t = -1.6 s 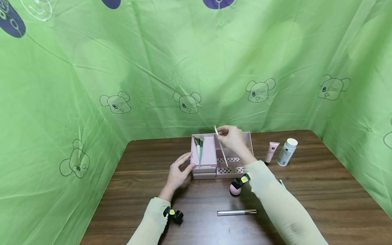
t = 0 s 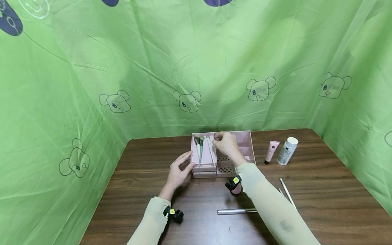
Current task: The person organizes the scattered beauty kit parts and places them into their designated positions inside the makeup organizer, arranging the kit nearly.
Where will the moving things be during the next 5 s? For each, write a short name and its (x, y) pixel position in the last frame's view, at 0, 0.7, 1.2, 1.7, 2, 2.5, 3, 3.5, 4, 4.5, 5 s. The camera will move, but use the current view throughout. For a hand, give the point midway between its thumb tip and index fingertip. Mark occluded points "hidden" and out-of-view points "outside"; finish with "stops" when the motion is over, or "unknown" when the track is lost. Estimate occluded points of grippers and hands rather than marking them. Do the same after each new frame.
right hand: (213, 140) (218, 140) (222, 140) (229, 141) (232, 141) (239, 144) (251, 149) (261, 156) (271, 161) (278, 167) (284, 174)

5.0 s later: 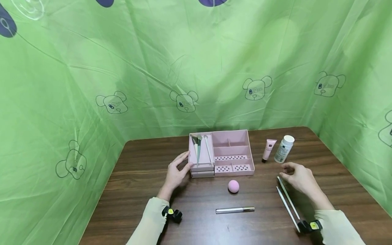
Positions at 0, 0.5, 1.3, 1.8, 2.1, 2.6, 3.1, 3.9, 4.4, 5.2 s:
thin white makeup brush: (288, 197) (288, 197) (290, 199) (291, 200) (291, 197) (284, 191) (274, 184) (261, 173) (249, 166) (234, 158)
right hand: (281, 172) (280, 180) (282, 185) (283, 184) (283, 181) (276, 175) (267, 167) (254, 155) (243, 150) (228, 144)

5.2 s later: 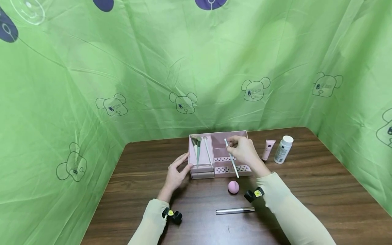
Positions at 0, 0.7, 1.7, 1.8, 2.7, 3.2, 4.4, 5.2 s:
thin white makeup brush: (232, 158) (221, 154) (212, 149) (211, 149) (205, 152) stops
right hand: (227, 145) (216, 141) (208, 136) (207, 137) (205, 140) (207, 140) (218, 144) (235, 150)

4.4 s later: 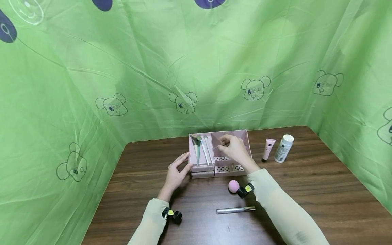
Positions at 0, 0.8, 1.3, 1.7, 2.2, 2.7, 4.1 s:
thin pale mint makeup brush: (279, 195) (279, 195) (279, 195) (279, 195) (279, 195) (279, 195) (292, 213)
right hand: (218, 144) (235, 149) (248, 153) (256, 158) (263, 165) (271, 174) (279, 192)

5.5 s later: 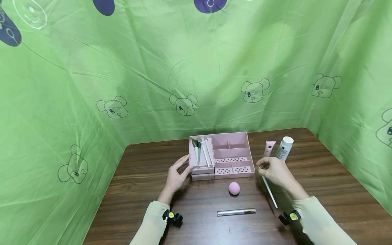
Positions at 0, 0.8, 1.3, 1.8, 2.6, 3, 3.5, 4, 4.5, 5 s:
thin pale mint makeup brush: (268, 187) (251, 173) (237, 164) (229, 159) (215, 156) (212, 154) stops
right hand: (259, 169) (243, 155) (229, 147) (221, 142) (209, 140) (208, 141) (209, 140) (211, 140) (217, 143) (222, 150)

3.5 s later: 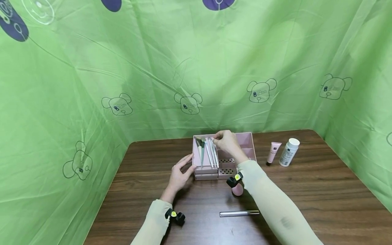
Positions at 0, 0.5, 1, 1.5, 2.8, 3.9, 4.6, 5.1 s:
right hand: (213, 140) (215, 140) (222, 143) (227, 150) (242, 188) (242, 210) (243, 215) (243, 214)

